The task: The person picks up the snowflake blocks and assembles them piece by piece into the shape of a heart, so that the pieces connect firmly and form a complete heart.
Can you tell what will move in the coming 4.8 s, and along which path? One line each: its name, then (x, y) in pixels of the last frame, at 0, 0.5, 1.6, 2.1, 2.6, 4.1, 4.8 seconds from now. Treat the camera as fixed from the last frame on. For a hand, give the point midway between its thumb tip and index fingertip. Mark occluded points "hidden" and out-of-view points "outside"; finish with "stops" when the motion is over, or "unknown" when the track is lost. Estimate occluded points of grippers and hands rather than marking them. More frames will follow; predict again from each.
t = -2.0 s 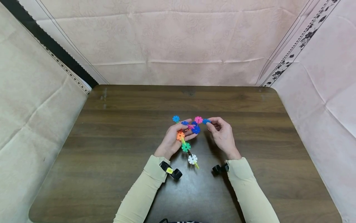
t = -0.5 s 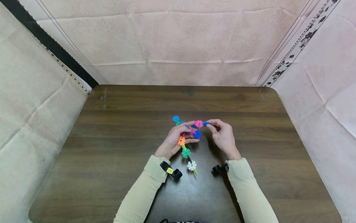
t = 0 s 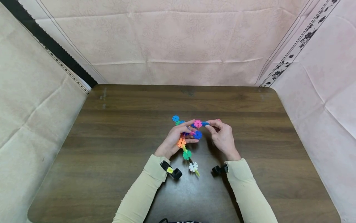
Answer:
multicolored snowflake block chain: (181, 143) (182, 144) (179, 147) (180, 147) (180, 148) (178, 151) (177, 150)
light blue snowflake block: (205, 124) (205, 124) (202, 125) (203, 125) (203, 126) (198, 126) (196, 124)

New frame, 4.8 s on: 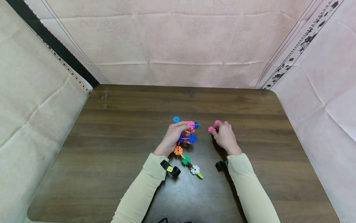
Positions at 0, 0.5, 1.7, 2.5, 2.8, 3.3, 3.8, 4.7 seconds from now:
pink snowflake block: (212, 129) (206, 127) (204, 125) (206, 125) (206, 125) (206, 129) (199, 124) (197, 126)
right hand: (210, 130) (207, 126) (204, 124) (205, 124) (205, 124) (210, 123) (220, 118) (217, 127)

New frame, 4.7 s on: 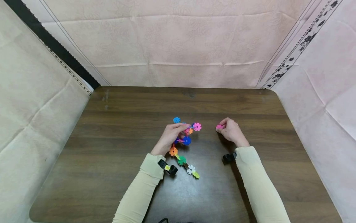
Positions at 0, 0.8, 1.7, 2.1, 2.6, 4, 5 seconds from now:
multicolored snowflake block chain: (174, 152) (175, 154) (177, 158) (177, 158) (177, 158) (178, 158) (183, 166)
pink snowflake block: (219, 127) (204, 131) (205, 129) (205, 130) (205, 130) (206, 130) (201, 131)
right hand: (217, 127) (203, 132) (204, 131) (204, 132) (204, 132) (203, 132) (198, 132)

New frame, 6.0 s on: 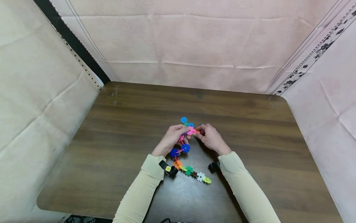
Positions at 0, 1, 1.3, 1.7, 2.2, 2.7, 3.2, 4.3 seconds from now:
multicolored snowflake block chain: (178, 165) (180, 165) (181, 165) (182, 165) (183, 164) stops
orange snowflake block: (196, 131) (202, 132) (204, 131) (203, 132) (203, 132) (205, 132) (205, 131) (200, 131)
right hand: (194, 133) (202, 131) (204, 130) (203, 131) (203, 130) (204, 130) (205, 130) (202, 126)

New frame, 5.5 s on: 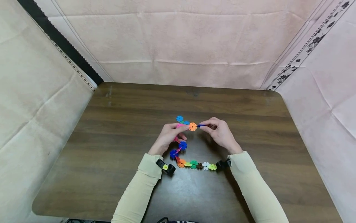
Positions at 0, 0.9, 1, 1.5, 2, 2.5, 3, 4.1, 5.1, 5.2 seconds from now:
pink snowflake block: (180, 126) (182, 126) (182, 126) (182, 126) (182, 127) (177, 127) (169, 135) (168, 135) (171, 135) (172, 135)
orange snowflake block: (192, 126) (194, 127) (194, 127) (194, 127) (195, 128) (189, 127) (179, 127) (176, 128) (179, 129) (180, 129)
dark blue snowflake block: (201, 126) (202, 127) (202, 127) (202, 127) (201, 127) (195, 125) (184, 125) (181, 124) (184, 125) (185, 125)
left hand: (187, 128) (189, 127) (190, 127) (190, 127) (190, 128) (185, 127) (177, 128) (175, 126) (180, 126) (180, 126)
right hand: (199, 127) (199, 129) (199, 129) (200, 128) (199, 128) (193, 126) (189, 122) stops

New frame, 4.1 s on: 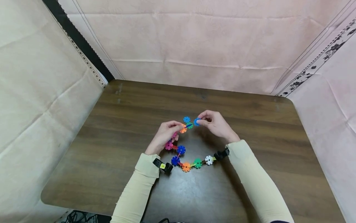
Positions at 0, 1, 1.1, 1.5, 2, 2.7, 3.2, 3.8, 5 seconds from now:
multicolored snowflake block chain: (186, 167) (185, 164) (186, 164) (186, 164) (186, 164) (186, 164) (186, 164) (183, 148) (181, 139)
light blue snowflake block: hidden hidden hidden hidden hidden (189, 129) (202, 120) (212, 121) hidden
pink snowflake block: (175, 135) (179, 136) (179, 136) (181, 135) (183, 121) (195, 127) (206, 125) (215, 127) (215, 131)
pink snowflake block: hidden hidden hidden hidden (189, 121) (200, 126) (207, 130) (216, 132) (217, 136)
orange snowflake block: (184, 129) (187, 130) (188, 130) (190, 129) (195, 120) (203, 136) (208, 136) (215, 138) (218, 140)
dark blue snowflake block: (189, 125) (192, 127) (193, 126) (194, 126) (201, 121) (205, 133) (208, 142) (214, 144) (218, 146)
light blue snowflake block: (197, 122) (197, 124) (198, 124) (200, 123) (207, 120) (208, 136) (208, 148) (213, 150) (219, 150)
left hand: (183, 127) (187, 127) (188, 127) (190, 126) (185, 122) (186, 131) (177, 152) (184, 136) (191, 127)
right hand: (196, 121) (197, 123) (198, 123) (200, 122) (208, 118) (193, 123) (203, 122) (212, 119) (206, 123)

